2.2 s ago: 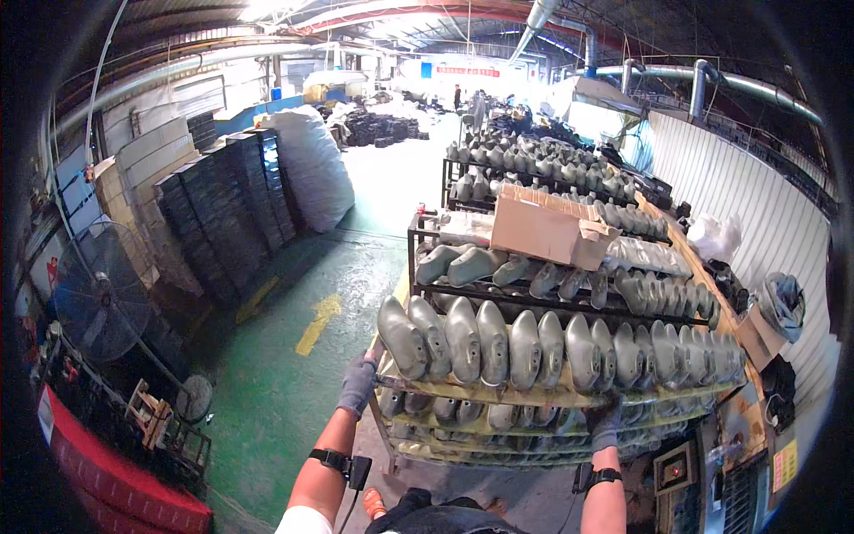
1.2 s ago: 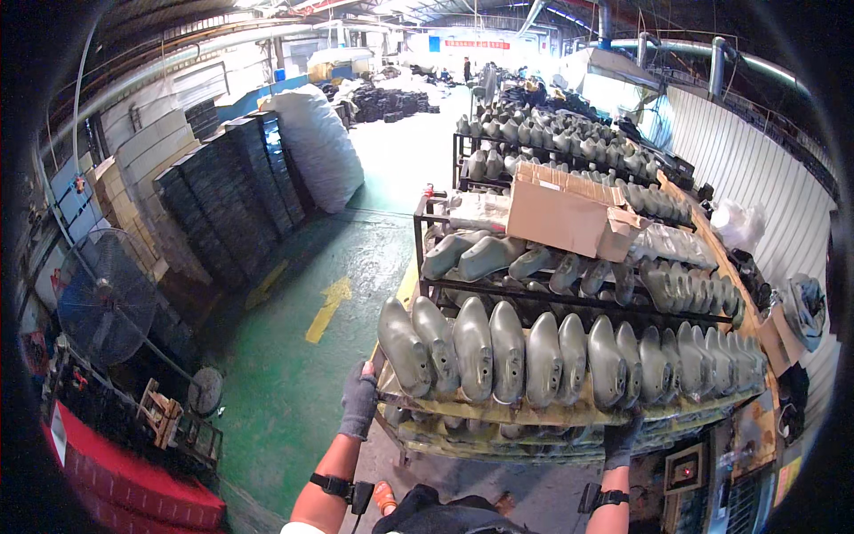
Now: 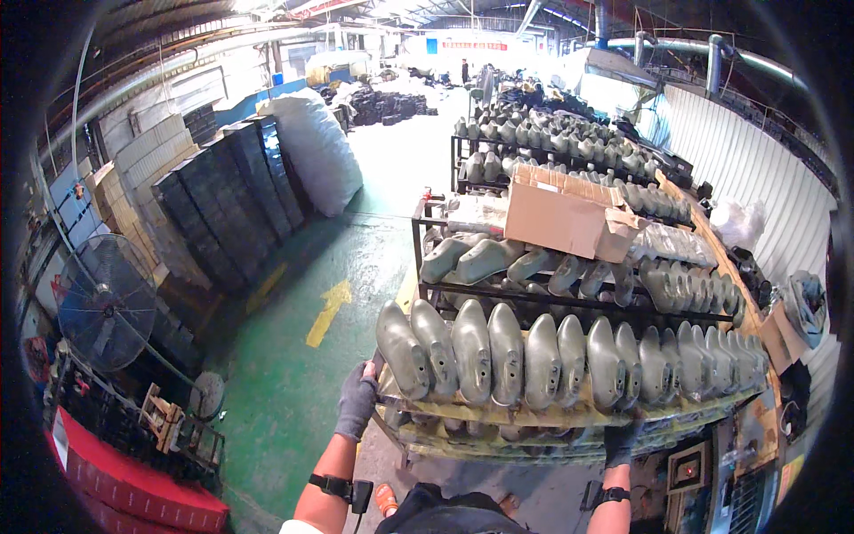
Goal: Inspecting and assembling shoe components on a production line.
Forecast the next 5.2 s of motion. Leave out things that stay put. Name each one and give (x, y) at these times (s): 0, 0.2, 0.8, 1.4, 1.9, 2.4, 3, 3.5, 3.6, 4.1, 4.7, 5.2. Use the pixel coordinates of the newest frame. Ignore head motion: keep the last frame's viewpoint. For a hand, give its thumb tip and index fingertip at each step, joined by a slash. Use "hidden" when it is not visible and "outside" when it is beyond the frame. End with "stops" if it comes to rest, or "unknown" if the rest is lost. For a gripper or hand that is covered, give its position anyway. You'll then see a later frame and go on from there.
right hand: (641, 411)/(631, 395) (641, 406)/(630, 392) (640, 402)/(627, 390) (641, 406)/(631, 392) (639, 409)/(629, 393) (642, 430)/(635, 408) (647, 426)/(637, 403) (644, 418)/(633, 398) (643, 416)/(633, 397) (638, 406)/(627, 393) (642, 400)/(630, 384) (641, 410)/(632, 395)

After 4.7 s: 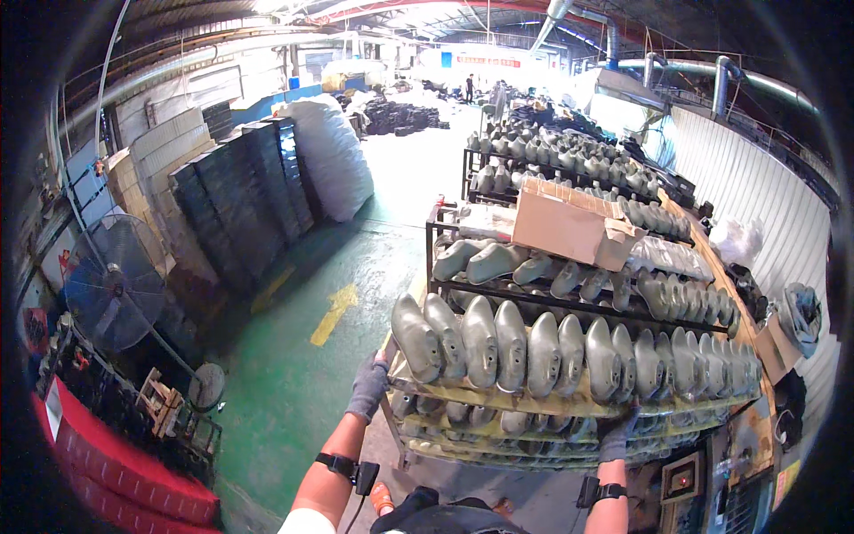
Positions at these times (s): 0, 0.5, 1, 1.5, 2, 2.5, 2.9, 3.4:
right hand: (636, 399)/(624, 384) (635, 410)/(626, 396) (639, 423)/(633, 407) (634, 417)/(629, 404) (633, 403)/(624, 390) (633, 399)/(617, 391) (633, 403)/(619, 394) (633, 410)/(622, 395)

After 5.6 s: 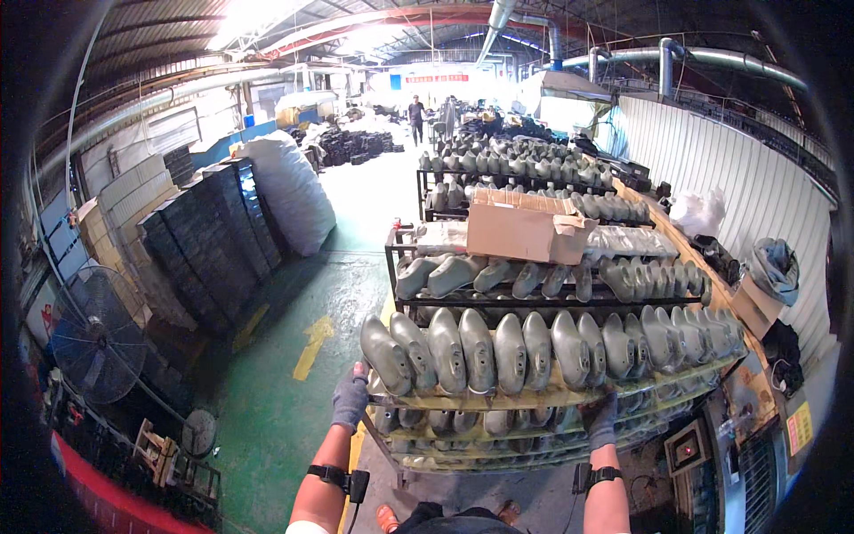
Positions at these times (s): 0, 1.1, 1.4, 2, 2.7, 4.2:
left hand: (359, 364)/(363, 370) (354, 371)/(358, 378) (345, 360)/(360, 365) (332, 365)/(337, 362) (359, 362)/(362, 370) (361, 371)/(356, 368)
right hand: (611, 385)/(597, 380) (614, 404)/(600, 387) (592, 406)/(591, 398) (593, 386)/(584, 377) (606, 386)/(593, 378) (622, 402)/(612, 385)

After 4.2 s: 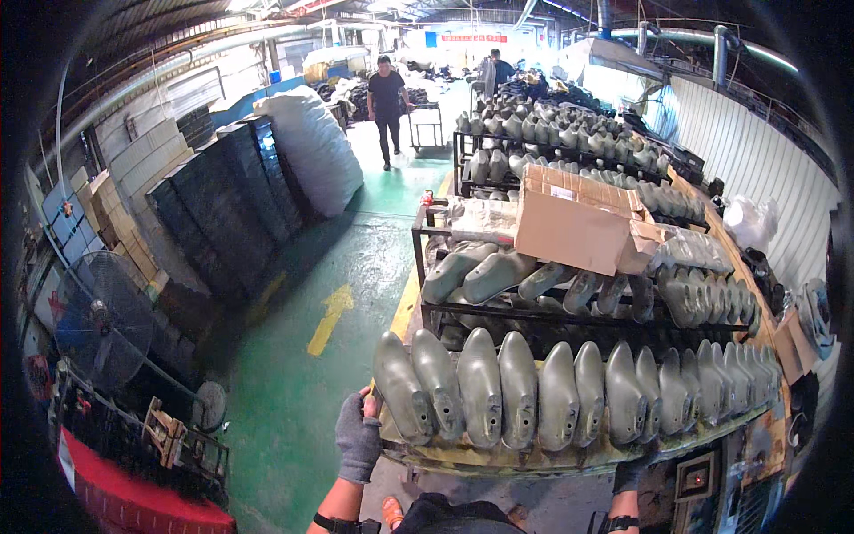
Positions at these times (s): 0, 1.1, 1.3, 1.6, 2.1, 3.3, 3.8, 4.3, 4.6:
left hand: (372, 400)/(367, 390) (391, 383)/(396, 383) (365, 398)/(371, 398) (378, 391)/(383, 395) (372, 397)/(376, 398) (372, 397)/(376, 402) (369, 390)/(375, 397) stops
right hand: (656, 443)/(651, 421) (659, 401)/(649, 389) (631, 412)/(618, 402) (656, 418)/(641, 406) (655, 430)/(643, 416) (659, 440)/(650, 419) (653, 426)/(642, 412) stops

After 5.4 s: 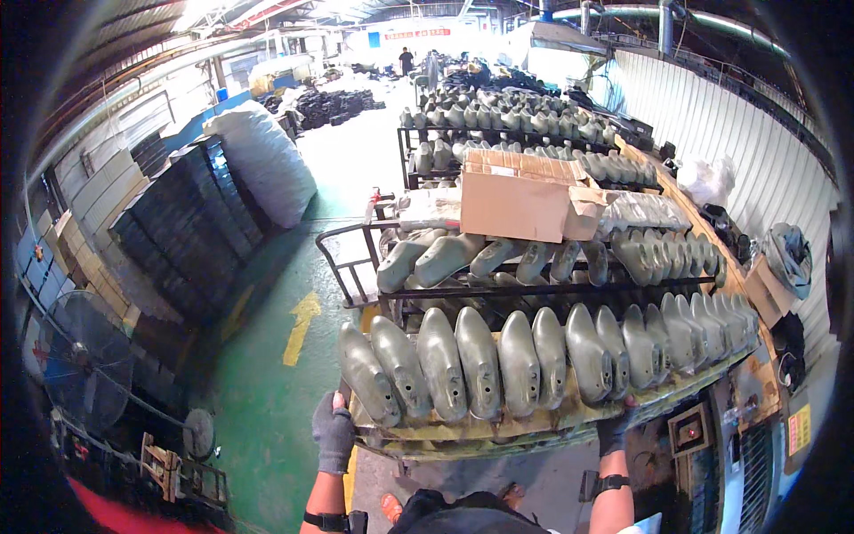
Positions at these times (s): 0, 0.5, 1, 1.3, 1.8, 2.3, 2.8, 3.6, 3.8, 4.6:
left hand: (337, 395)/(341, 402) (340, 393)/(344, 399) (340, 387)/(345, 387) (349, 380)/(355, 379) (345, 381)/(350, 385) (342, 392)/(344, 394) (344, 396)/(344, 399) (343, 394)/(344, 391) (342, 391)/(346, 393) (338, 384)/(343, 382)
right hand: (631, 398)/(622, 378) (631, 395)/(618, 378) (625, 385)/(610, 372) (631, 380)/(614, 368) (624, 373)/(604, 364) (622, 387)/(604, 373) (633, 397)/(618, 373) (632, 395)/(616, 377) (629, 392)/(614, 375) (619, 378)/(602, 374)

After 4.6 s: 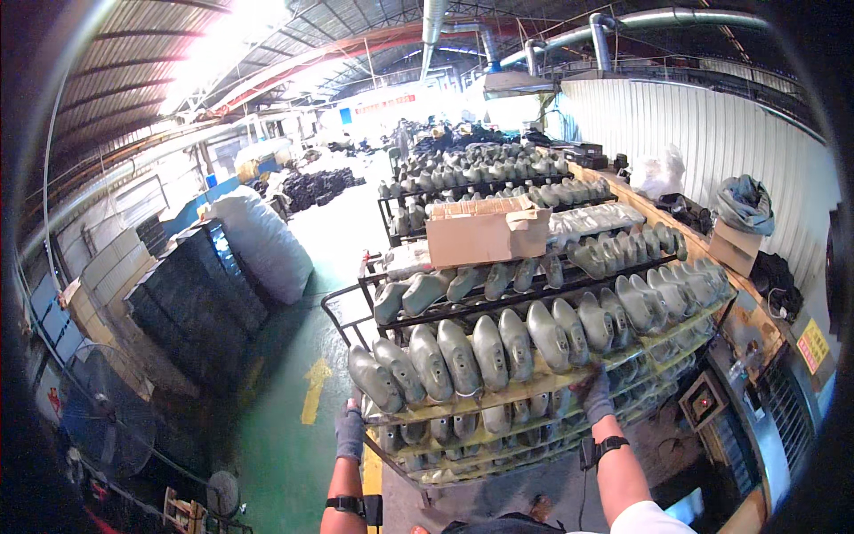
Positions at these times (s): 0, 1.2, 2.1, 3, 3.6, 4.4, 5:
right hand: (600, 361)/(585, 362) (611, 372)/(594, 362) (608, 367)/(592, 359) (602, 357)/(584, 360) (607, 363)/(590, 359) (615, 371)/(596, 359) (613, 369)/(594, 358)

